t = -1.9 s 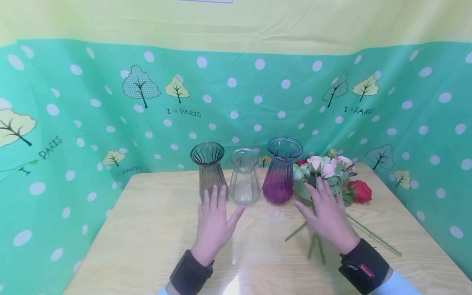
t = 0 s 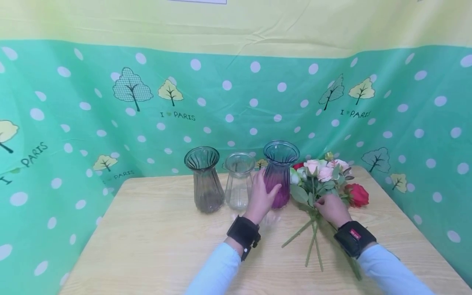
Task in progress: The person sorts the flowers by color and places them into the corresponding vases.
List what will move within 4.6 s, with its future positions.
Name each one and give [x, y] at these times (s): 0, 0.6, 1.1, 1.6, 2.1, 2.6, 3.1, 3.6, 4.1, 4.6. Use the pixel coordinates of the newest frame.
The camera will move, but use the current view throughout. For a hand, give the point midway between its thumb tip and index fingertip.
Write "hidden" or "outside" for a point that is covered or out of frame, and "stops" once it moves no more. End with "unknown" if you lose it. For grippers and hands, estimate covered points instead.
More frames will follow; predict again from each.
small pink rose: [313, 181] [313, 180] [321, 170] [353, 147] [374, 134] [359, 135] [334, 131] [323, 137] [316, 139] [305, 140]
right hand: [314, 209] [314, 206] [320, 187] [340, 157] [361, 135] [339, 136] [316, 139] [313, 143] [307, 145] [302, 146]

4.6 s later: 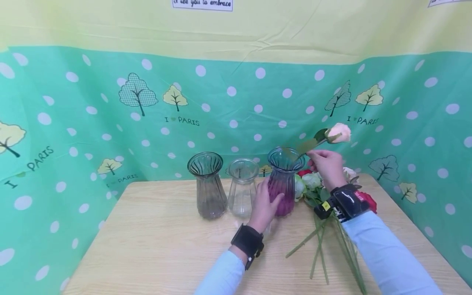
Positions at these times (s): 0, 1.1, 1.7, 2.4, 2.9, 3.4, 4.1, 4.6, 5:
small pink rose: [310, 147] [298, 145] stops
pink flower stem with two blooms and a bud: [335, 186] [335, 186] [335, 186] [335, 186] [335, 186] [336, 183] [354, 167] [374, 147] [392, 144]
right hand: [307, 152] [319, 156] [347, 187] [343, 202] [340, 203] [341, 201] [351, 176] [368, 154] [386, 145]

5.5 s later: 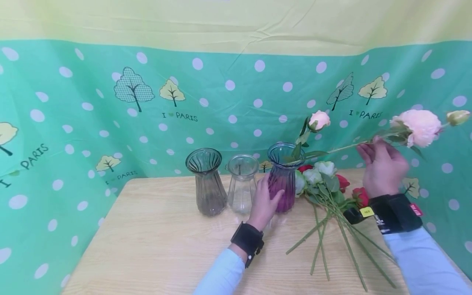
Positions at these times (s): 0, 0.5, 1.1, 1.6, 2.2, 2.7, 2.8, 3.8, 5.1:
pink flower stem with two blooms and a bud: [395, 136] [381, 127] [332, 131] [310, 136] [307, 136] [301, 137] [298, 139] stops
right hand: [374, 137] [359, 129] [319, 136] [304, 146] [306, 148] [302, 153] [300, 151] [300, 149] [336, 173]

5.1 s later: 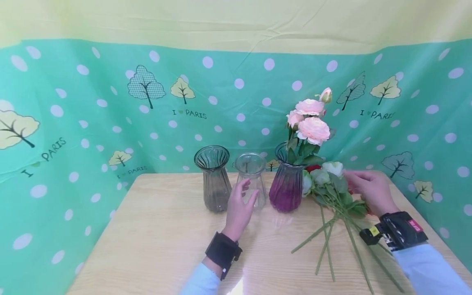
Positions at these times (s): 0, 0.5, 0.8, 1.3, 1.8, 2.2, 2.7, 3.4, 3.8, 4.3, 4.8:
white-green rose: [324, 183] [324, 183] [324, 183] [324, 183] [324, 183] [324, 183] [321, 177] [323, 177] [329, 173] [334, 158] [369, 138]
left hand: [252, 186] [244, 183] stops
right hand: [345, 174] [343, 197] [343, 199] [342, 200] [341, 200] [339, 199] [337, 197] [340, 201] [343, 191] [348, 171] [379, 149]

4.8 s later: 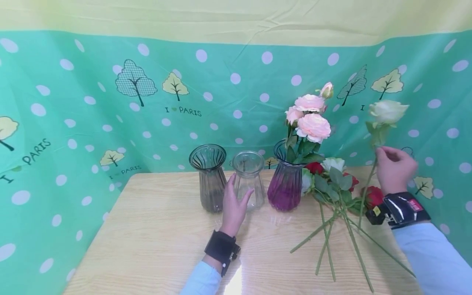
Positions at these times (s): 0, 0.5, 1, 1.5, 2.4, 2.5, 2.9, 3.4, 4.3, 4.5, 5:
white-green rose: [380, 140] [411, 135] [386, 156] [375, 162] [371, 154] [371, 154] [364, 151] [349, 147] [302, 151] [293, 154] [274, 152]
right hand: [381, 147] [406, 142] [381, 162] [367, 167] [358, 155] [357, 155] [349, 152] [330, 152] [291, 158] [282, 158] [265, 158]

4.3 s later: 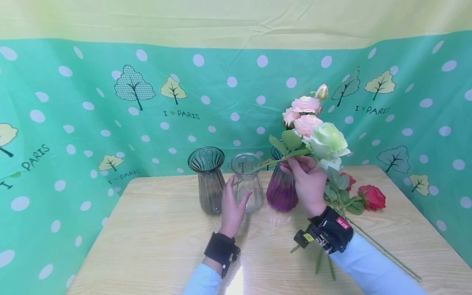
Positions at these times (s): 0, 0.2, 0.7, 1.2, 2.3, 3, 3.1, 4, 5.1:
white-green rose: [299, 151] [290, 154] [271, 153] [273, 157] [276, 152] stops
white-green rose: [305, 183] [305, 183] [305, 183] [305, 183] [305, 183] [305, 183] [305, 183] [318, 182] [351, 168]
right hand: [288, 158] [280, 158] [263, 158] [261, 162] [337, 175] [335, 205] [334, 206] [335, 200] [339, 183]

